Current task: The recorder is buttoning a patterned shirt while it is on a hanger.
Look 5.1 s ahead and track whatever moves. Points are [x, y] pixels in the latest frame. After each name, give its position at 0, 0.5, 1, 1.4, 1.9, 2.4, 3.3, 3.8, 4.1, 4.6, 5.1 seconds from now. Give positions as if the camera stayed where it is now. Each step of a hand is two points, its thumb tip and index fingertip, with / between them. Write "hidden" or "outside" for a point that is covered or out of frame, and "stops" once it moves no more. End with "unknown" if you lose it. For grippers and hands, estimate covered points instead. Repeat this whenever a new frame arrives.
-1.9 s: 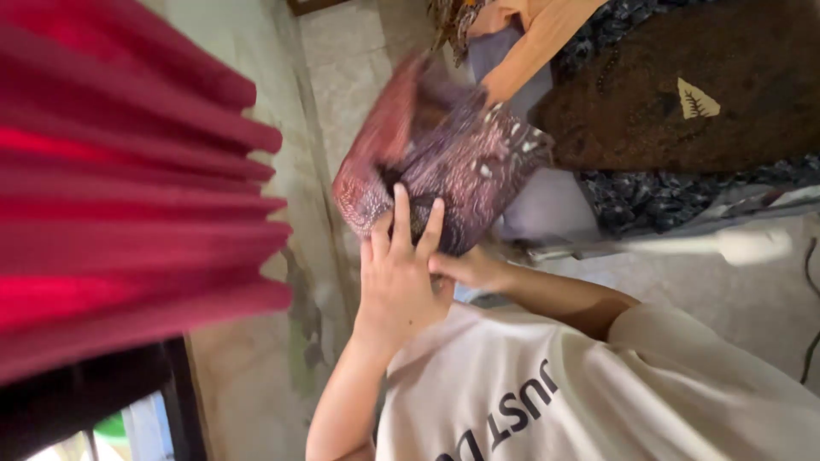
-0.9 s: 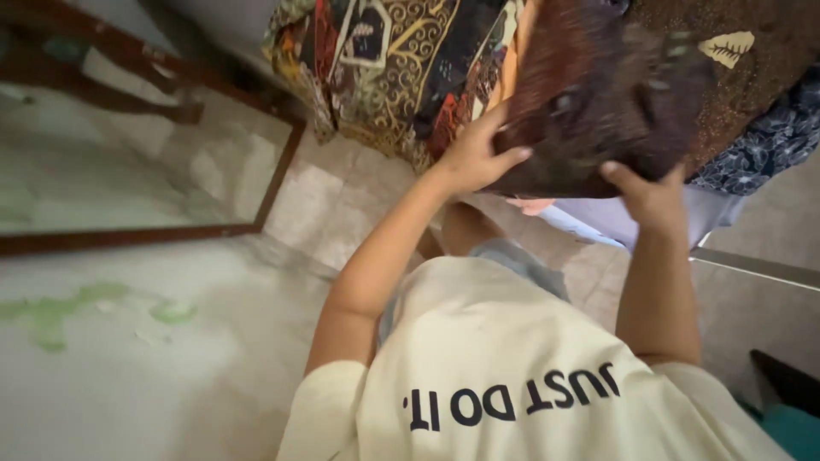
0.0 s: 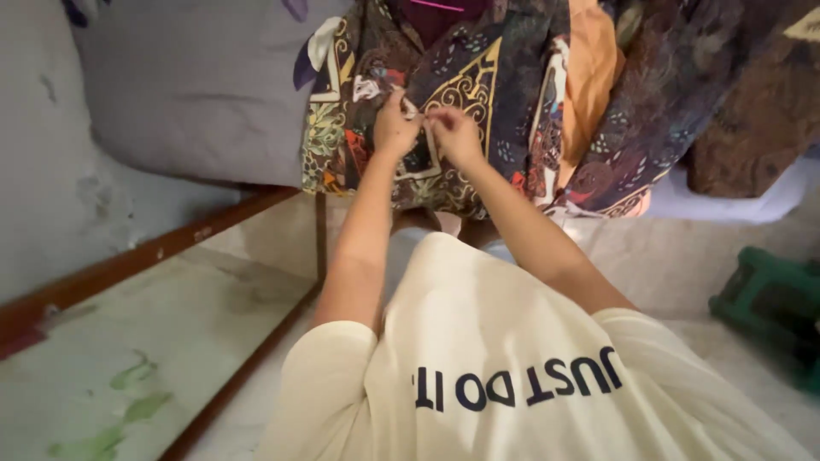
dark batik shirt with gold pattern and maroon lining: [442, 102] [433, 108] [445, 105] [447, 112] [444, 106] [446, 103] [439, 102] [467, 80] [457, 64] stops
pink wire hanger: [438, 5] [438, 5] [438, 5] [438, 5] [438, 5] [438, 5] [431, 6] [407, 52] [405, 26] [586, 174] [647, 208]
left hand: [421, 115]/[404, 90] [448, 144]/[445, 137] [442, 53]/[431, 68] [433, 60]/[433, 76] [451, 85]/[446, 75] [454, 85]/[453, 91] [371, 8]/[359, 10] [367, 20]/[366, 21] [371, 74]/[384, 76] [592, 184]/[601, 183] [737, 159]/[747, 146]
right hand: [429, 127]/[428, 123] [435, 76]/[444, 73] [448, 74]/[448, 79] [472, 80]/[470, 83] [470, 86]/[483, 90] [458, 96]/[461, 100] [423, 53]/[431, 12] [407, 87]/[399, 72] [490, 108]/[509, 85] [636, 201]/[724, 196] [615, 268]/[606, 248]

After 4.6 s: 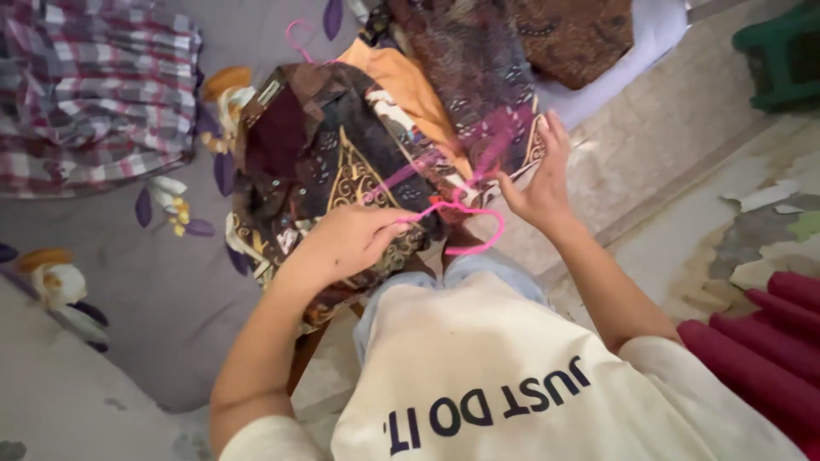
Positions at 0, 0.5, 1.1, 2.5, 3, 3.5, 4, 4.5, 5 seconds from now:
folded brown batik cloth: [474, 77] [474, 77] [461, 60] [481, 52] [485, 76] [471, 76] [482, 77] [490, 101] [536, 133]
pink wire hanger: [442, 186] [537, 145] outside outside [487, 52] [464, 60] [480, 80] [491, 123] [506, 79]
left hand: [405, 227]/[418, 214] [510, 100]/[510, 84] [408, 40]/[407, 44] outside outside/[475, 3] [425, 84]/[400, 74] [469, 108]/[453, 95] [503, 127]/[496, 121] [519, 136]/[495, 101]
right hand: [496, 170]/[542, 120] [552, 213]/[534, 201] outside outside [572, 39]/[558, 23] [554, 54]/[540, 52] [570, 75]/[549, 71] [585, 115]/[573, 121] [639, 127]/[619, 128]

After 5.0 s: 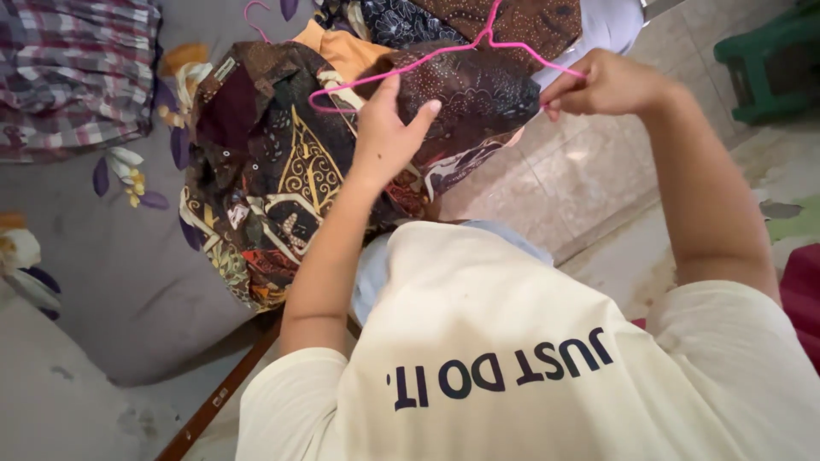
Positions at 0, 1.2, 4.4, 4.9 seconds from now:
folded brown batik cloth: [464, 109] [486, 76] outside [527, 54]
pink wire hanger: [455, 64] [620, 18] hidden hidden
left hand: [435, 105]/[413, 71] outside [471, 8]/outside [428, 111]/[438, 94]
right hand: [564, 108]/[546, 108] [648, 33]/[624, 21] unknown

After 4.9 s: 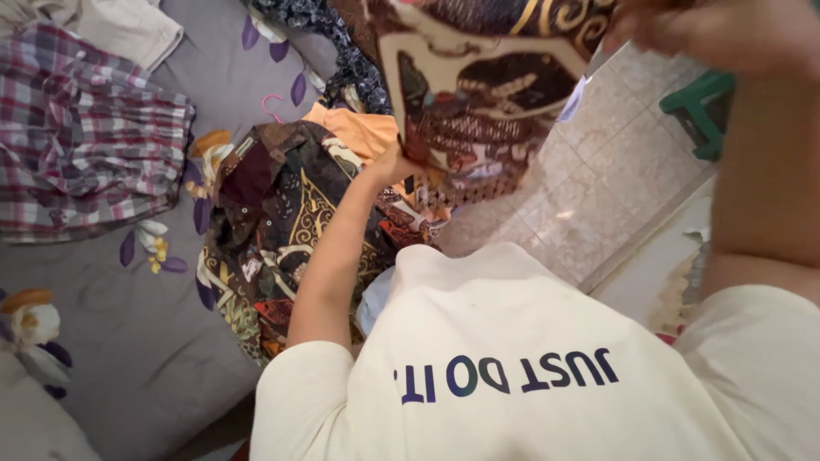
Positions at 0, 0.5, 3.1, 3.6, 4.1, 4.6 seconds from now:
folded brown batik cloth: [487, 96] [420, 136] hidden hidden [288, 151] [356, 138]
dark batik shirt with gold pattern and maroon lining: [284, 224] [284, 224] [261, 238] [281, 223] [272, 259] [290, 249]
pink wire hanger: hidden [265, 119] hidden hidden hidden [517, 61]
left hand: [417, 160]/[424, 146] [406, 112]/[438, 133] [278, 255]/[275, 257] [301, 208]/[287, 209] [344, 226]/[345, 234] [325, 258]/[318, 257]
right hand: [680, 24]/[667, 5] [601, 57]/[567, 53] unknown

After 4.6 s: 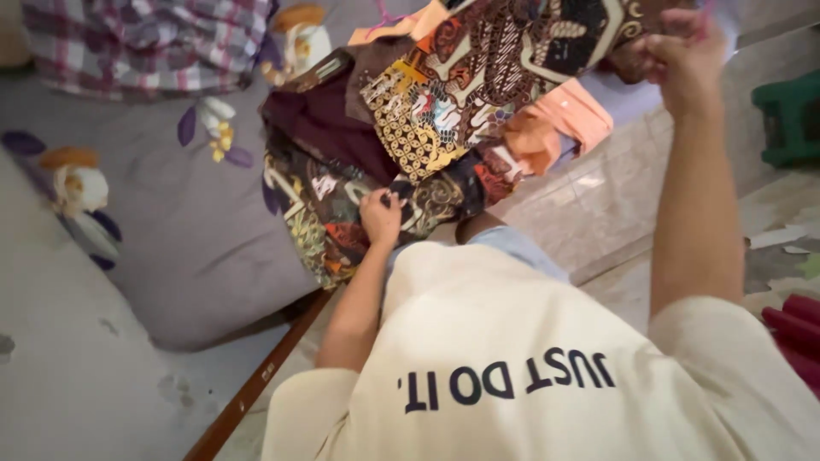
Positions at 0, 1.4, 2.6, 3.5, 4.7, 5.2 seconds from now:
folded brown batik cloth: [493, 77] [456, 138] stops
pink wire hanger: [703, 23] [642, 68] hidden hidden hidden hidden
left hand: [394, 194]/[386, 191] [419, 207]/[414, 214] [414, 197]/[413, 203] [423, 199]/[418, 202] [423, 200]/[423, 203] [422, 219]/[419, 208]
right hand: [650, 41]/[668, 19] [422, 208]/[422, 213] [432, 204]/[436, 205] [434, 201]/[433, 194] [435, 203]/[430, 201] [444, 185]/[442, 189]

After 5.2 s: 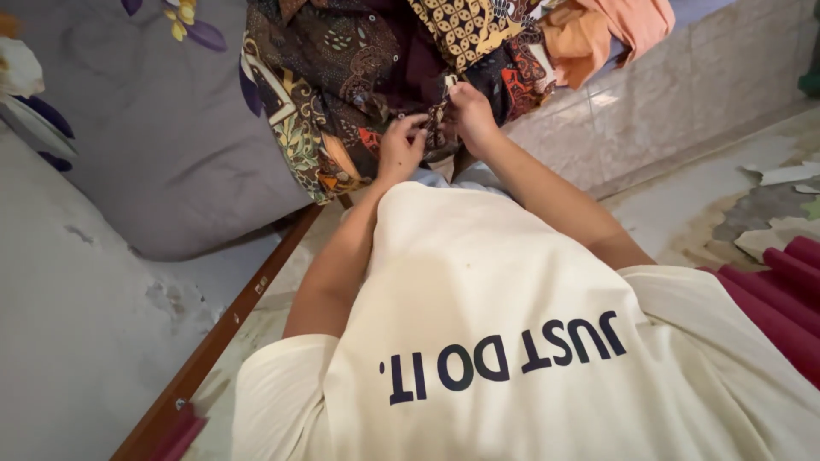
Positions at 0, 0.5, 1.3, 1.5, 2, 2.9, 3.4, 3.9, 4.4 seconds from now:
dark batik shirt with gold pattern and maroon lining: [372, 79] [380, 93] [424, 135] [426, 137] stops
left hand: [423, 129]/[420, 115] [436, 154]/[426, 157] [487, 189]/[479, 188] [494, 201]/[487, 192] [457, 164]/[457, 162] [464, 161]/[463, 166] [470, 166]/[460, 185] [444, 162]/[437, 171] [501, 184]/[488, 180]
right hand: [452, 89]/[449, 93] [446, 95]/[444, 98] [475, 126]/[462, 138] [482, 125]/[466, 135] [476, 160]/[466, 132] [485, 168]/[488, 163] [480, 154]/[478, 156] [496, 134]/[488, 135] [497, 155]/[483, 135]

